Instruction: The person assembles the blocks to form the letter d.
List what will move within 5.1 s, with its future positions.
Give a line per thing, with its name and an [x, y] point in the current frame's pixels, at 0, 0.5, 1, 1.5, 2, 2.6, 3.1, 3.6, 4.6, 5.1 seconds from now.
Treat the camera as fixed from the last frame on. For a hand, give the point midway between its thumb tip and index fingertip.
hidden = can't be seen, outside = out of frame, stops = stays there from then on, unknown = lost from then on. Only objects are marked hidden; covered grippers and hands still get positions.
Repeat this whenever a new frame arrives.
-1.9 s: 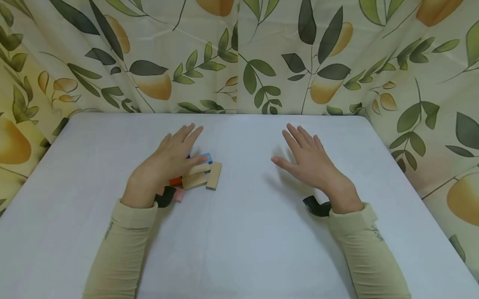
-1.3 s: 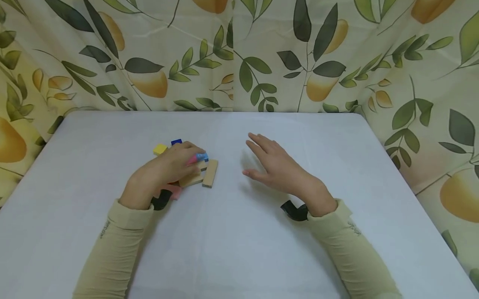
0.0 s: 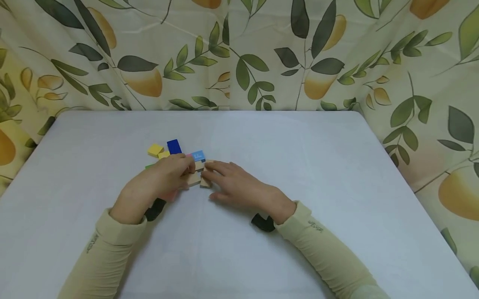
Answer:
long plain wooden block: [207, 175] [217, 175] [224, 177] [238, 183] [247, 186] [249, 187] [251, 189] stops
short plain wooden block: [193, 179] [193, 180] [197, 181] [202, 181] [209, 178] [210, 179] [223, 172] [228, 168] [238, 169] [239, 169]
left hand: [198, 180] [200, 181] [204, 181] [210, 182] [216, 181] [217, 180] [231, 173] [237, 169] [249, 170] [249, 166]
right hand: [215, 185] [225, 184] [232, 183] [244, 183] [252, 189] [253, 189] [257, 191] [259, 190] [264, 194] [264, 195]

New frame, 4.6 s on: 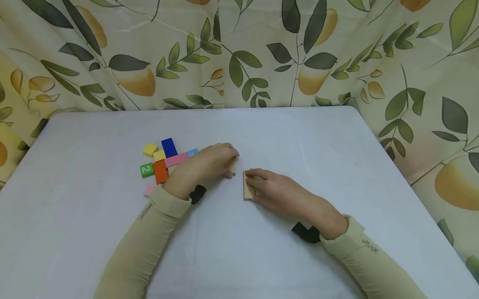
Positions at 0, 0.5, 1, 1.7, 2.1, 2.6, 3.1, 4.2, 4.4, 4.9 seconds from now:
short plain wooden block: [233, 166] [234, 166] [237, 165] [243, 165] stops
left hand: [244, 167] [244, 163] [245, 164] [252, 163] [253, 165] [256, 168] [252, 165] [233, 148] [227, 146] [207, 154]

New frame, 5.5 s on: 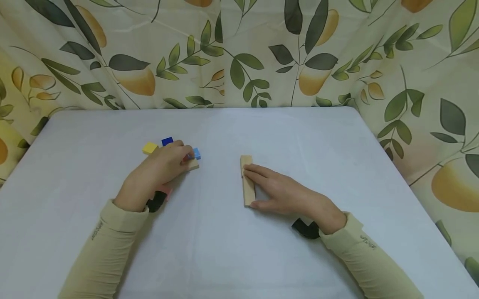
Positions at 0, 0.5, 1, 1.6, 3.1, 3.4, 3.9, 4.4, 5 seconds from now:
long plain wooden block: [191, 165] [193, 167] [202, 169] [210, 166] [225, 162] [227, 161] [231, 157] [234, 154] [240, 149]
left hand: [199, 164] [197, 165] [208, 167] [219, 165] [235, 162] [237, 162] [242, 161] [243, 155] [248, 152]

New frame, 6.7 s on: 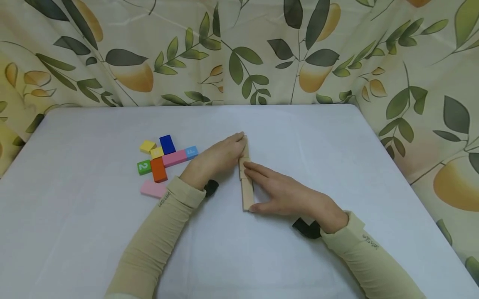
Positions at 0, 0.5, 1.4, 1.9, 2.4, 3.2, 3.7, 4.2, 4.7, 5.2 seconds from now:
light blue letter block: [191, 152] [191, 152] [197, 149] [204, 149] [208, 152] [222, 153] [225, 144] [230, 134] [237, 131] [243, 130]
left hand: [251, 146] [241, 149] [208, 154] [215, 155] [219, 156] [234, 156] [234, 145] [238, 134] [244, 130] [251, 130]

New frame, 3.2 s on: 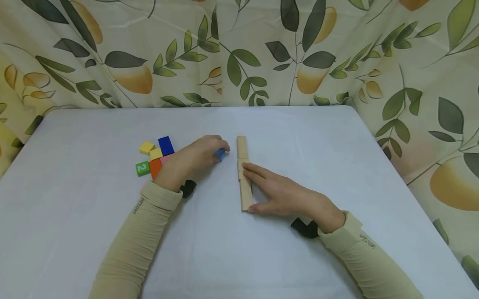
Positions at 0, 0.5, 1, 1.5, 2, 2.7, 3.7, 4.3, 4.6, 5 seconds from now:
light blue letter block: [220, 154] [223, 145] [228, 135] [235, 132] [241, 131] stops
left hand: [232, 157] [233, 146] [237, 135] [242, 131] [249, 131] [253, 135] [248, 132] [248, 132] [248, 132] [242, 132]

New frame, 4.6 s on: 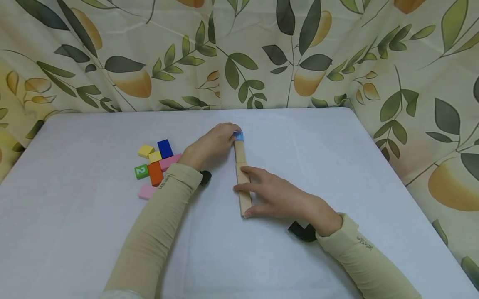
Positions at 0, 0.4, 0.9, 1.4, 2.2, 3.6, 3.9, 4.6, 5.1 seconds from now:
long bright pink block: [170, 162] [170, 162] [170, 162] [170, 162] [172, 160] [181, 162] [183, 161] [190, 163] [199, 162]
left hand: [246, 134] [240, 134] [216, 137] [197, 147] [184, 160] [195, 163] [196, 163] [202, 164] [212, 163]

